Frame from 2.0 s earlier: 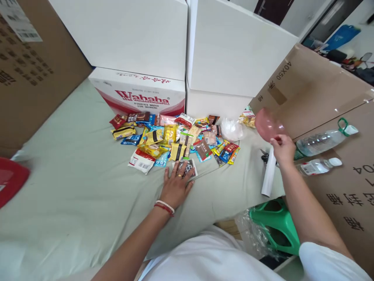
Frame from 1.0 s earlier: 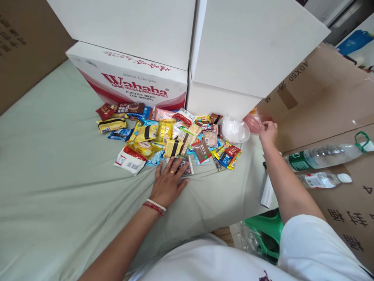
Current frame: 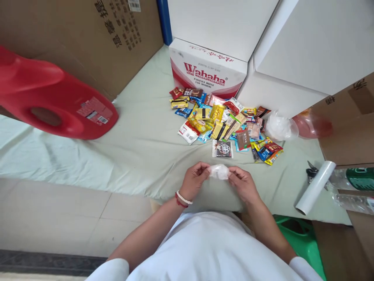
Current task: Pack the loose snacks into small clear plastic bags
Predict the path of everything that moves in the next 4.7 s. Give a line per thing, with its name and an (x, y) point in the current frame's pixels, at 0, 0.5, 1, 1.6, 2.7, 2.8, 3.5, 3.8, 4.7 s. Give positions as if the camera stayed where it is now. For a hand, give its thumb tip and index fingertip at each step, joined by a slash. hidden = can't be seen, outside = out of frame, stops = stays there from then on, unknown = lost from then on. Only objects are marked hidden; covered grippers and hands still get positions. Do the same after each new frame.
clear plastic bag: (219, 172) (214, 175) (221, 171) (204, 163) (211, 181) (215, 182) (212, 187) (205, 179) (204, 173)
left hand: (213, 169)/(211, 172) (207, 170)/(203, 175) (214, 177)/(208, 170) (176, 154)/(168, 153) (198, 180)/(198, 175) (206, 183)/(208, 180) (200, 166)/(196, 168) (178, 174)/(172, 175) (167, 181)/(155, 181)
right hand: (226, 173)/(224, 174) (223, 180)/(222, 175) (225, 174)/(222, 173) (241, 181)/(236, 178) (224, 174)/(221, 175) (224, 174)/(221, 175) (235, 173)/(233, 171) (233, 176)/(230, 177) (236, 154)/(230, 153)

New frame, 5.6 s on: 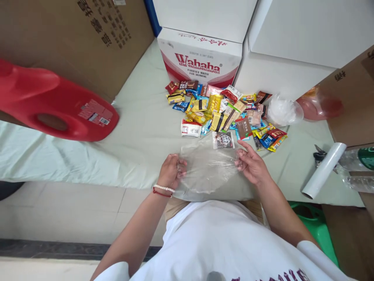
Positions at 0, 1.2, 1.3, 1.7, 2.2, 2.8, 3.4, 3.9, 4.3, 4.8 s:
yellow snack packet with dark stripe: (219, 122) (219, 122) (219, 122) (219, 122) (231, 115) (199, 167) stops
yellow snack packet with dark stripe: (200, 105) (200, 105) (200, 105) (200, 105) (200, 105) (200, 105) (200, 105) (200, 105) (194, 104) (214, 146)
left hand: (180, 152)/(178, 159) (189, 168)/(185, 172) (183, 167)/(177, 169) (192, 173)/(198, 169) (198, 187)/(198, 168) (196, 181)/(189, 160) (192, 179)/(185, 160) (189, 176)/(184, 159) (189, 176)/(183, 159) (182, 182)/(191, 174)
right hand: (239, 153)/(237, 142) (216, 168)/(213, 155) (222, 164)/(219, 151) (239, 120)/(237, 119) (231, 124)/(231, 116) (228, 148)/(220, 148) (224, 106)/(222, 92) (238, 106)/(238, 107) (190, 104)/(199, 97) (213, 153)/(207, 140)

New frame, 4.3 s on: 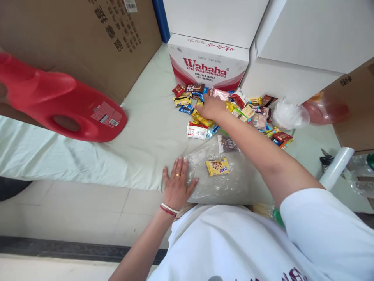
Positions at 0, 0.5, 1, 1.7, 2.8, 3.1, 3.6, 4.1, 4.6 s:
clear plastic bag: (218, 174) (218, 174) (218, 174) (211, 176) (218, 164) (217, 164) (213, 163) (203, 163) (212, 164)
yellow snack packet with dark stripe: (217, 167) (217, 167) (217, 167) (217, 167) (217, 167) (217, 167) (217, 167) (200, 166) (210, 166)
yellow snack packet with dark stripe: (200, 107) (222, 149) (215, 167) (211, 165) (211, 165) (211, 165) (211, 165) (205, 161) (212, 162)
left hand: (196, 178)/(190, 161) (189, 184)/(198, 176) (193, 192)/(201, 183) (184, 193)/(191, 193) (193, 160)/(188, 148) (195, 159)/(189, 146) (191, 157)/(188, 160) (186, 155)/(182, 157) (208, 162)/(212, 162)
right hand: (197, 107)/(206, 100) (222, 156)/(216, 143) (219, 177)/(211, 161) (228, 199)/(222, 182) (212, 143)/(216, 142) (209, 140)/(208, 142) (207, 151)/(204, 143) (213, 172)/(198, 169) (218, 162)/(214, 163)

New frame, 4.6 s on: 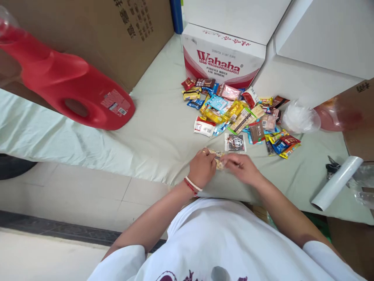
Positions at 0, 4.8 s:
clear plastic bag: (218, 161) (330, 123)
yellow snack packet with dark stripe: (219, 163) (330, 123)
yellow snack packet with dark stripe: (218, 159) (330, 122)
left hand: (214, 158)/(218, 160) (193, 165)/(197, 165)

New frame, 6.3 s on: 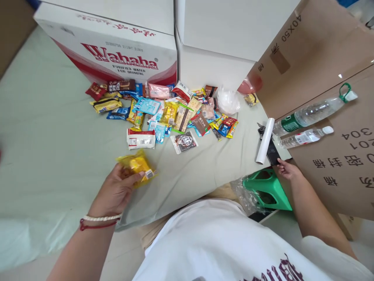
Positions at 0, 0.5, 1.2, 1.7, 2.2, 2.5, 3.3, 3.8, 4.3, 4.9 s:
translucent golden snack packet: (136, 166) (165, 146) stops
clear plastic bag: hidden hidden (208, 145) (202, 152) (195, 164) (191, 165) (199, 168) (186, 169) (178, 171) (163, 177)
left hand: (147, 171)/(138, 161) (150, 155)/(130, 145) (177, 180)/(179, 181) (177, 160)/(175, 165) (191, 162)/(189, 167) (179, 166)/(178, 167) (189, 165)/(186, 171) (173, 167)/(167, 171) (179, 178)/(169, 172) (164, 180)/(167, 176)
right hand: (274, 158)/(282, 163) (252, 110)/(252, 111) (211, 148)/(212, 148) (206, 157)/(205, 158) (198, 166)/(195, 164) (207, 156)/(208, 161) (209, 167)/(210, 169) (202, 183)/(202, 184) (182, 170)/(182, 162) (169, 195)/(172, 174)

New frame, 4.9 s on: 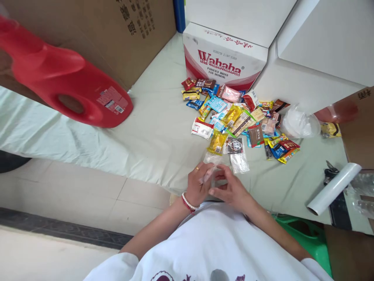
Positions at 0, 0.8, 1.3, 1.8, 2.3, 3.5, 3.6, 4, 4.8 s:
clear plastic bag: (210, 167) (199, 175) (208, 175) (213, 178) (211, 177) (221, 174) stops
green-edged cracker packet: (241, 123) (241, 123) (241, 123) (241, 123) (241, 123) (241, 123) (241, 123) (252, 118) (256, 113)
left hand: (213, 170)/(214, 168) (193, 184)/(183, 163) (197, 164)/(204, 168) (188, 161)/(196, 157) (184, 168)/(178, 160) (201, 179)/(197, 159) stops
right hand: (212, 185)/(216, 168) (210, 171)/(210, 164) (227, 184)/(222, 171) (225, 162)/(222, 158) (233, 167)/(234, 165) (255, 141)/(252, 142) (247, 129)/(249, 131) (257, 117)/(255, 114) (257, 122)/(260, 110)

